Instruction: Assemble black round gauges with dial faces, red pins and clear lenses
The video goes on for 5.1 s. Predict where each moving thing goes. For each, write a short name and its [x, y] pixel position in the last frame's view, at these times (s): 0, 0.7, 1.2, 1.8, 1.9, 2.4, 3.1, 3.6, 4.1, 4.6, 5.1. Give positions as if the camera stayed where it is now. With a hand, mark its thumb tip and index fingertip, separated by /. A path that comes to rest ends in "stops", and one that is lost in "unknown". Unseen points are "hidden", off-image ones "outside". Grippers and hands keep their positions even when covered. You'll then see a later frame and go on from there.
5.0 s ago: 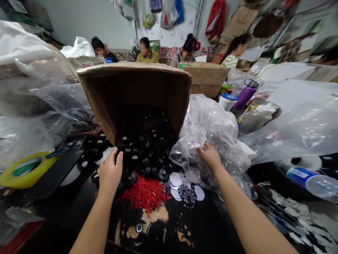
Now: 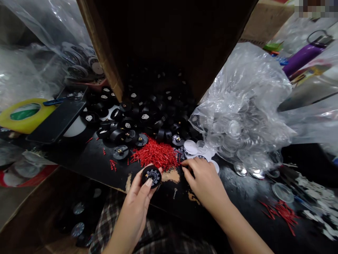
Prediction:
black round gauge casing: [151, 177] [164, 185] [170, 181] [174, 185] [175, 186] [175, 192] [175, 185] [180, 183] [179, 177] [188, 197] hidden
black printed dial face: [152, 177] [166, 186] [171, 180] [177, 185] [178, 186] [178, 185] [177, 184] [182, 183] [179, 175] hidden hidden
red pointer pin: hidden [178, 179] [171, 188] [176, 189] [177, 191] [177, 188] [177, 183] [182, 183] [178, 174] hidden hidden
clear round lens: hidden hidden hidden hidden hidden hidden hidden [220, 140] [180, 174] [189, 200] hidden
left hand: [150, 177]/[151, 167] [162, 184]/[164, 173] [168, 182]/[166, 168] [177, 190]/[177, 176] [177, 192]/[177, 176] [175, 200]/[177, 181] [169, 186]/[172, 178] [173, 184]/[175, 172] [173, 173]/[181, 172] [195, 203]/[194, 179] [113, 181]/[106, 164]
right hand: [185, 168]/[183, 166] [181, 179]/[181, 183] [180, 190]/[178, 197] [183, 190]/[184, 202] [183, 191]/[184, 203] [185, 196]/[186, 211] [185, 187]/[183, 193] [221, 143]/[220, 138] [185, 189]/[180, 182] [193, 172]/[189, 190] [163, 195]/[163, 204]

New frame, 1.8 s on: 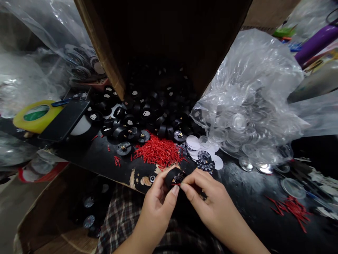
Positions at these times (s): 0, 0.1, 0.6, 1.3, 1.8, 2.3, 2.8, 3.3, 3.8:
black round gauge casing: [175, 179] [176, 180] [177, 185] [177, 179] [182, 177] [180, 171] [190, 190] hidden hidden
black round gauge casing: [124, 149] [124, 149] [124, 149] [124, 149] [124, 149] [124, 149] [124, 149] [124, 149] [163, 181]
black printed dial face: [178, 179] [179, 180] [179, 179] [178, 178] [184, 177] [180, 169] hidden hidden hidden
red pointer pin: [177, 183] [179, 184] [178, 181] [178, 176] [184, 177] [180, 169] hidden hidden hidden
clear round lens: hidden hidden hidden hidden [224, 134] [181, 168] [190, 193] hidden hidden
left hand: [178, 183]/[178, 170] [178, 185]/[178, 170] [176, 193]/[179, 175] [170, 180]/[174, 172] [175, 178]/[177, 166] [174, 167]/[182, 166] [197, 196]/[196, 173] [118, 175]/[110, 159] [153, 175]/[163, 172]
right hand: [184, 183]/[185, 194] [184, 184]/[185, 196] [186, 189]/[187, 203] [187, 181]/[184, 187] [224, 137]/[223, 132] [186, 182]/[181, 176] [194, 165]/[191, 184] [164, 188]/[165, 197] [166, 188]/[161, 161]

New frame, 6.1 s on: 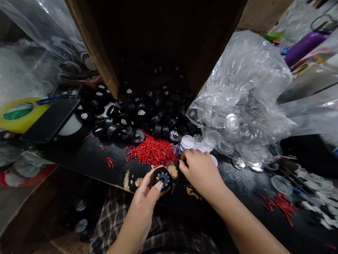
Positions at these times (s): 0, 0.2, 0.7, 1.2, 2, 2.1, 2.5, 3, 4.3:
black round gauge casing: [161, 179] [163, 174] [163, 180] [170, 175] [168, 176] [170, 176] [172, 175] [172, 174] [182, 190]
black printed dial face: [162, 179] [163, 174] [164, 180] [172, 175] [170, 176] [171, 175] [175, 175] [174, 174] hidden
red pointer pin: hidden [175, 172] [176, 177] [171, 180] [170, 178] [171, 178] [175, 176] [174, 175] hidden
clear round lens: hidden hidden hidden hidden hidden hidden hidden [220, 142] [183, 193]
left hand: [161, 179]/[162, 169] [161, 174]/[166, 168] [159, 178]/[161, 166] [172, 179]/[173, 167] [170, 182]/[169, 164] [169, 181]/[169, 167] [171, 176]/[171, 164] [167, 173]/[170, 162] [187, 197]/[186, 173]
right hand: [184, 159]/[184, 162] [178, 171]/[178, 174] [181, 179]/[181, 185] [178, 180]/[177, 188] [177, 179]/[173, 181] [177, 179]/[174, 186] [204, 147]/[198, 147] [219, 144]/[218, 138] [187, 167]/[185, 184]

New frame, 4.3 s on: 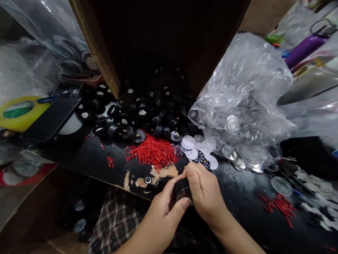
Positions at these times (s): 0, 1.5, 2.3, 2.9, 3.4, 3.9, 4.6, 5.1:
black round gauge casing: hidden [160, 170] [163, 177] [168, 170] [170, 177] [156, 182] [161, 169] [159, 168]
black printed dial face: hidden hidden [194, 141] [173, 173] [173, 177] [157, 182] [162, 169] [160, 168]
red pointer pin: hidden hidden hidden hidden hidden hidden [173, 170] [168, 175]
left hand: [188, 197]/[187, 173] [153, 171]/[158, 162] [152, 171]/[161, 167] [160, 168]/[165, 160] [174, 181]/[175, 167] [154, 181]/[157, 172] [160, 169]/[163, 159] [157, 169]/[155, 156]
right hand: [189, 167]/[186, 184] [159, 177]/[156, 155] [200, 141]/[195, 139] [181, 167]/[175, 165] [178, 174]/[180, 176] [179, 165]/[179, 168] [174, 173]/[174, 174] [176, 176]/[174, 182]

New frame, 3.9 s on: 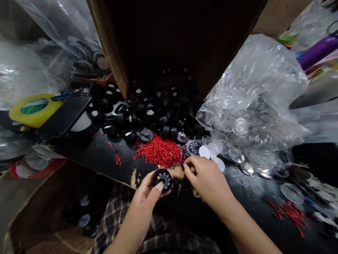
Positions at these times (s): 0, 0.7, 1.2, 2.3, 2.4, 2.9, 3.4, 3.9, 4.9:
black round gauge casing: [162, 181] [168, 168] [166, 167] [175, 173] [176, 173] [176, 170] [182, 170] [188, 184] hidden
black printed dial face: [163, 181] [169, 168] [167, 167] [178, 172] [178, 172] [178, 171] [182, 169] hidden hidden
clear round lens: hidden hidden hidden hidden hidden hidden [188, 160] [189, 187] hidden
left hand: [161, 180]/[163, 171] [167, 168]/[170, 158] [165, 168]/[162, 155] [177, 178]/[175, 163] [177, 180]/[176, 165] [172, 173]/[172, 160] [174, 165]/[182, 163] [192, 189]/[192, 170] [135, 138]/[127, 124]
right hand: [185, 165]/[185, 168] [181, 173]/[180, 174] [183, 175]/[181, 181] [184, 178]/[179, 177] [185, 177]/[180, 180] [202, 149]/[197, 147] [198, 165]/[191, 154] [193, 161]/[190, 178] [171, 185]/[169, 194]

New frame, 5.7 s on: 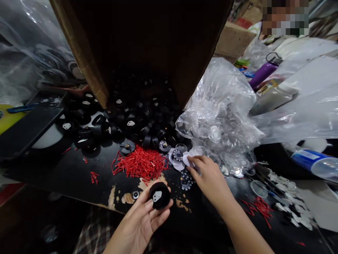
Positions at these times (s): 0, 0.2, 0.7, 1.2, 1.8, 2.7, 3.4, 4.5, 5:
black round gauge casing: [159, 195] [158, 197] [150, 186] [160, 192] [155, 202] [143, 188] [155, 190] [159, 187] [160, 186]
black printed dial face: [189, 159] [193, 160] [171, 182] [163, 194] [157, 202] [145, 188] [157, 189] hidden [163, 186]
red pointer pin: hidden hidden hidden hidden hidden [157, 186] [156, 194] [163, 188] [163, 187]
left hand: [152, 196]/[157, 182] [149, 190]/[160, 185] [140, 180]/[154, 173] [157, 195]/[161, 179] [157, 202]/[157, 189] [140, 187]/[143, 175] [157, 195]/[158, 181] [160, 195]/[158, 178] [157, 187]/[159, 174]
right hand: [189, 166]/[188, 158] [199, 161]/[193, 155] [177, 182]/[173, 179] [166, 187]/[168, 189] [168, 194]/[165, 193] [163, 189]/[162, 193] [163, 193]/[163, 203] [167, 190]/[166, 197] [207, 156]/[203, 151]

